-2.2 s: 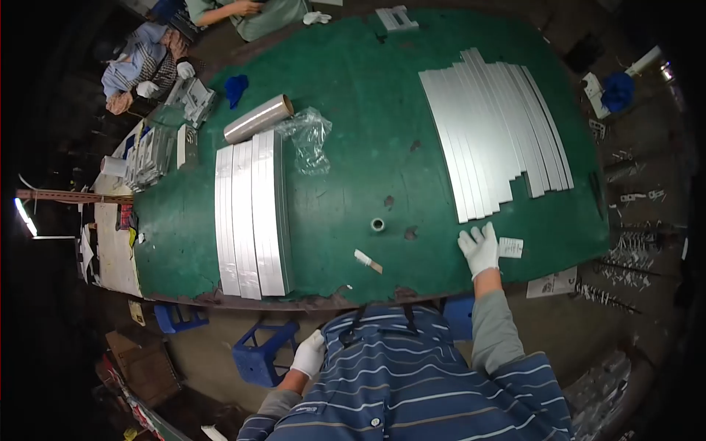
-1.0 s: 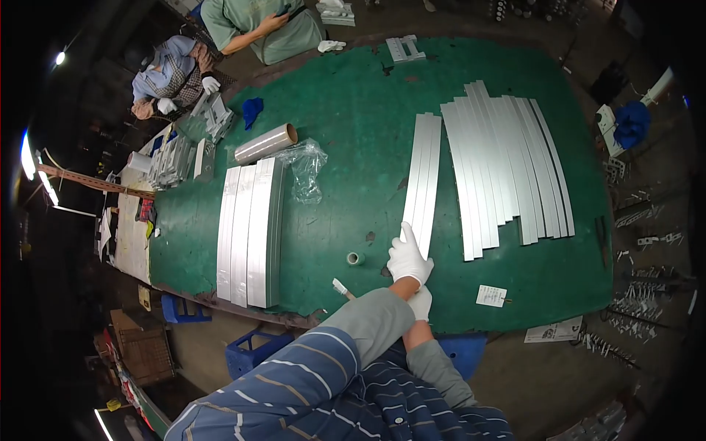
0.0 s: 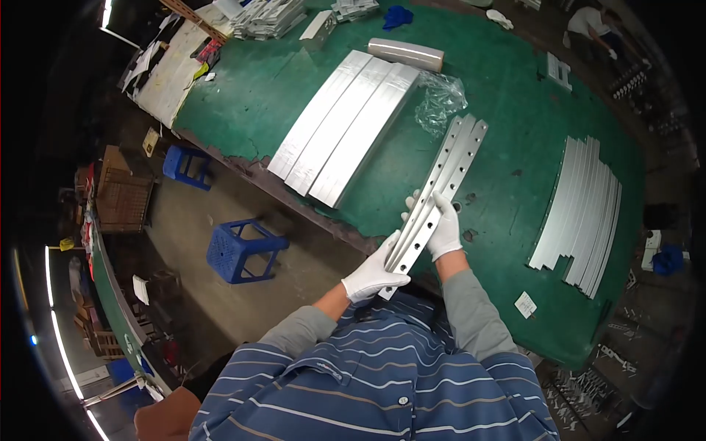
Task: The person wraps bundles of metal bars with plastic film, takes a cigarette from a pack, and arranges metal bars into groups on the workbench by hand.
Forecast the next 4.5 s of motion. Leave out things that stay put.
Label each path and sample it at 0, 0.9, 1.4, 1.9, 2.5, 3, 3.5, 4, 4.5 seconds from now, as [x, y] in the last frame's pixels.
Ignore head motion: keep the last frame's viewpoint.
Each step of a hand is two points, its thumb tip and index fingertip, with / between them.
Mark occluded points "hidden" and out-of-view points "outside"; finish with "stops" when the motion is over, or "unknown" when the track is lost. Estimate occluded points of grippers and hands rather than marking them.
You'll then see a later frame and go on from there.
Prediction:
bunch of perforated metal bars: [437, 198] [408, 198] [408, 199] [403, 196] [405, 196] [413, 193] [421, 187] [423, 186] [431, 182]
left hand: [409, 282]/[402, 234] [375, 248]/[371, 240] [376, 255]/[367, 233] [375, 255]/[366, 231] [372, 246]/[368, 224] [382, 247]/[385, 217] [387, 273]/[409, 242] [389, 265]/[408, 240] [394, 272]/[412, 241]
right hand: [444, 196]/[423, 193] [413, 205]/[416, 210] [411, 214]/[413, 214] [414, 215]/[413, 218] [413, 208]/[424, 214] [414, 217]/[422, 215] [408, 255]/[414, 245] [455, 257]/[461, 247] [533, 251]/[551, 256]

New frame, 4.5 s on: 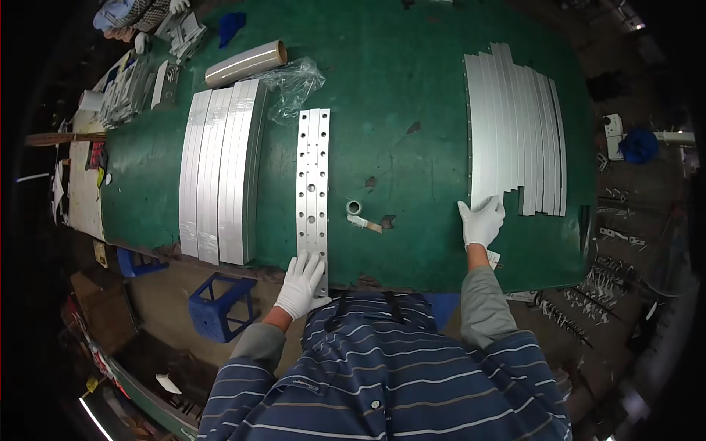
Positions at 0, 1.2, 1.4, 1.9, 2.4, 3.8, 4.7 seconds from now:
bunch of perforated metal bars: [312, 198] [282, 196] [268, 187] [312, 192] [317, 203] stops
bunch of silver metal bars: [484, 132] [484, 132] [484, 132] [484, 132] [475, 134] [438, 196] [390, 252]
left hand: [327, 295]/[327, 261] [282, 263]/[279, 236] [259, 246]/[270, 234] [320, 283]/[296, 252] [331, 270]/[308, 245] [414, 249]/[418, 252] [362, 301]/[368, 304]
right hand: [467, 206]/[493, 202] [473, 204]/[501, 192] [473, 206]/[500, 194] [471, 204]/[501, 193] [456, 208]/[485, 199] [431, 237]/[425, 234] [378, 291]/[380, 282]

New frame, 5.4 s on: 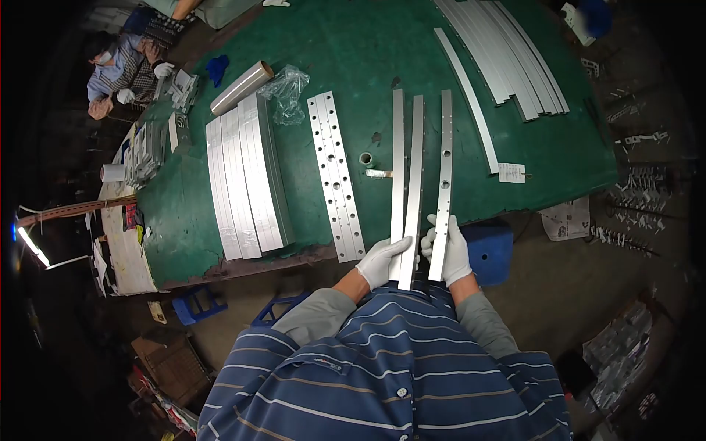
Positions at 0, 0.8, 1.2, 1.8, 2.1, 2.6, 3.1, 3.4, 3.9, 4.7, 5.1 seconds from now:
bunch of silver metal bars: [417, 187] [417, 181] [399, 169] [330, 177] [326, 172] [331, 171] [328, 173] [339, 173] [339, 178] [331, 168] [331, 168]
left hand: [410, 237]/[418, 246] [423, 255]/[419, 245] [410, 263]/[398, 247] [352, 246]/[349, 230] [343, 238]/[342, 226] [344, 247]/[329, 239] [325, 256]/[350, 256] [339, 256]/[355, 249] [342, 257]/[355, 250] [320, 260]/[339, 255] [318, 294]/[330, 294]
right hand: [451, 220]/[430, 218] [422, 217]/[413, 218] [396, 212]/[386, 211] [341, 200]/[340, 201] [334, 193]/[333, 199] [348, 211]/[358, 200] [305, 92]/[315, 85] [305, 95]/[312, 93] [306, 103]/[310, 98] [485, 143]/[494, 139] [495, 97]/[509, 93]

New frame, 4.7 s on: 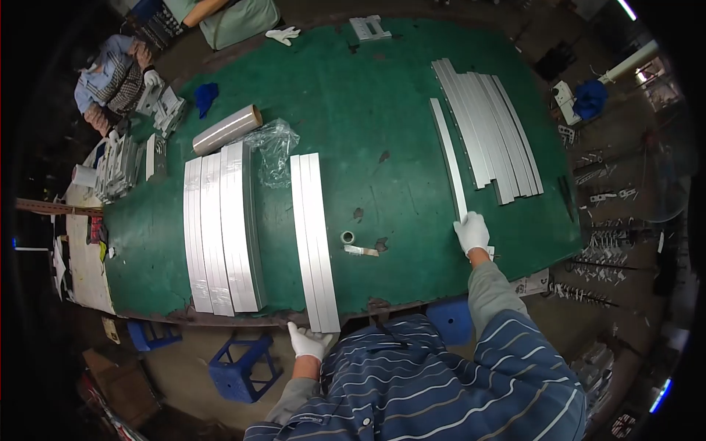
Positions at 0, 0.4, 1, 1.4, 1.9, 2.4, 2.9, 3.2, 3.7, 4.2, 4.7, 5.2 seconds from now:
bunch of silver metal bars: [461, 130] [462, 126] [461, 128] [444, 132] [444, 132] [444, 132] [444, 132] [444, 132] [444, 128] [446, 167] [414, 275] [415, 248]
left hand: [292, 323]/[310, 318] [288, 353]/[298, 353] [298, 363]/[302, 361] [301, 356]/[299, 357] [305, 335]/[295, 336] [319, 329]/[309, 332] [311, 332]/[299, 333] [312, 332]/[300, 331] [313, 342]/[298, 345] [323, 345]/[314, 339] [414, 341]/[408, 313] [410, 328]/[401, 310]
right hand: [462, 227]/[471, 223] [478, 184]/[492, 180] [469, 186]/[488, 183] [484, 195]/[499, 191] [503, 211]/[514, 199] [520, 201]/[524, 197] [518, 200]/[522, 196] [519, 201]/[523, 197] [442, 170]/[467, 152] [440, 211]/[456, 198] [407, 319]/[410, 302] [415, 296]/[429, 277]

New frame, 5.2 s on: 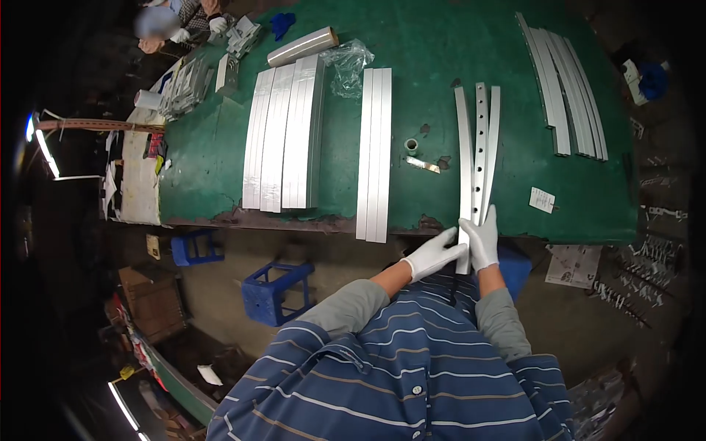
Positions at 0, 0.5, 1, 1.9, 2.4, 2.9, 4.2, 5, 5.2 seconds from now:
bunch of silver metal bars: [478, 171] [490, 147] [489, 150] [489, 150] [489, 150] [489, 150] [477, 159] [457, 180] [450, 178]
left hand: [460, 247]/[453, 230] [394, 205]/[358, 180] [382, 207]/[347, 180] [367, 199]/[336, 172] [380, 203]/[347, 180] [387, 208]/[352, 182] [460, 228]/[438, 213] [450, 259]/[436, 226] [435, 256]/[431, 227]
right hand: [469, 220]/[487, 206] [501, 205]/[519, 180] [397, 232]/[387, 234] [395, 232]/[391, 223] [384, 227]/[392, 215] [396, 230]/[394, 220] [474, 180]/[485, 168] [464, 180]/[446, 182] [464, 142]/[451, 148]

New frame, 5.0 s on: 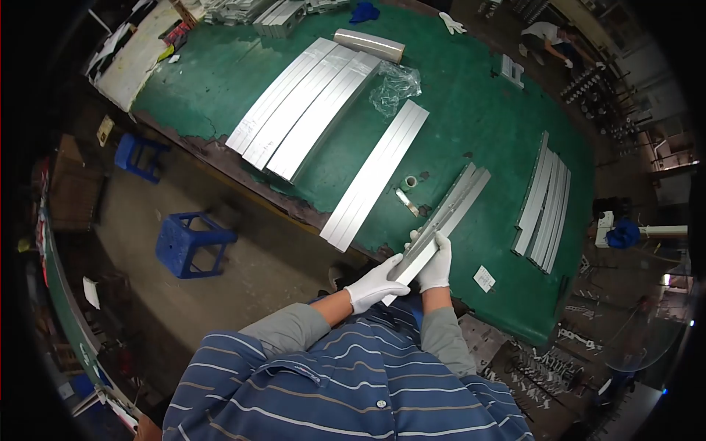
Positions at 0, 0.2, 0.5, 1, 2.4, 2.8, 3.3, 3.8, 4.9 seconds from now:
bunch of silver metal bars: [439, 229] [434, 224] [429, 201] [373, 175] [380, 174] [380, 178] [377, 179] [380, 161] [382, 162]
left hand: [407, 290]/[402, 257] [401, 281]/[400, 256] [376, 269]/[377, 247] [323, 235]/[339, 233] [309, 223]/[333, 222] [320, 235]/[337, 226] [327, 243]/[336, 231] [320, 216]/[324, 215] [371, 173]/[365, 163]
right hand: [445, 232]/[427, 226] [458, 203]/[443, 202] [449, 170]/[438, 172] [385, 141]/[413, 143] [404, 98]/[410, 107] [402, 100]/[412, 110] [401, 101]/[412, 113] [418, 117]/[433, 115] [382, 186]/[395, 186]

